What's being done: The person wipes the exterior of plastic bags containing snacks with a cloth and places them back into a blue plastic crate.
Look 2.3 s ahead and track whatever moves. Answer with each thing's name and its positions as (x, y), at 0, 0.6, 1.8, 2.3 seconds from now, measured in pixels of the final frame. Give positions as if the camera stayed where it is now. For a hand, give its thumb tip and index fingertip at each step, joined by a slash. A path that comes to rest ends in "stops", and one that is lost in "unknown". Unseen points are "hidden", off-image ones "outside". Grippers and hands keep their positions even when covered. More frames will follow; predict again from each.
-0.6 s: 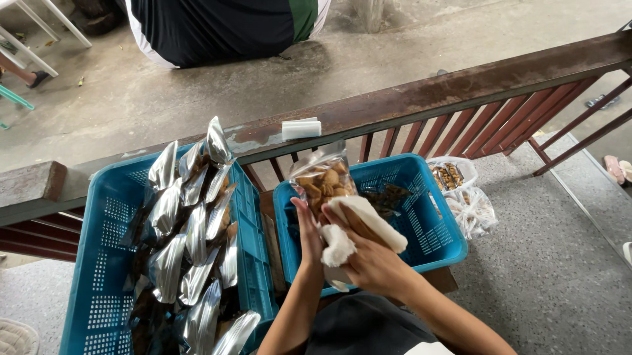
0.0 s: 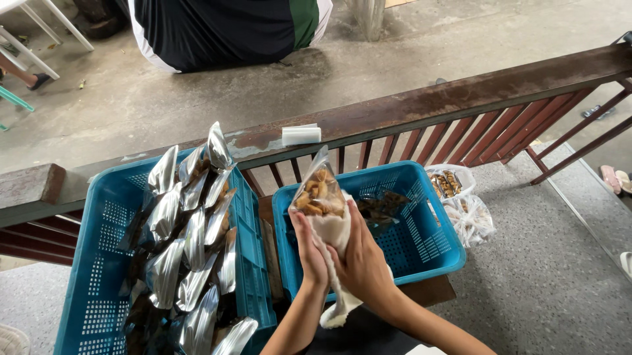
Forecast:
clear plastic snack bag: (321, 195) (321, 199) (427, 236) (427, 221)
white cloth: (336, 251) (339, 246) (515, 284) (454, 262)
left hand: (299, 220)/(303, 197) (306, 226)/(316, 207) (439, 219)/(442, 201) (433, 220)/(425, 214)
right hand: (326, 242)/(355, 200) (324, 242)/(354, 193) (461, 255)/(442, 214) (441, 222)/(436, 207)

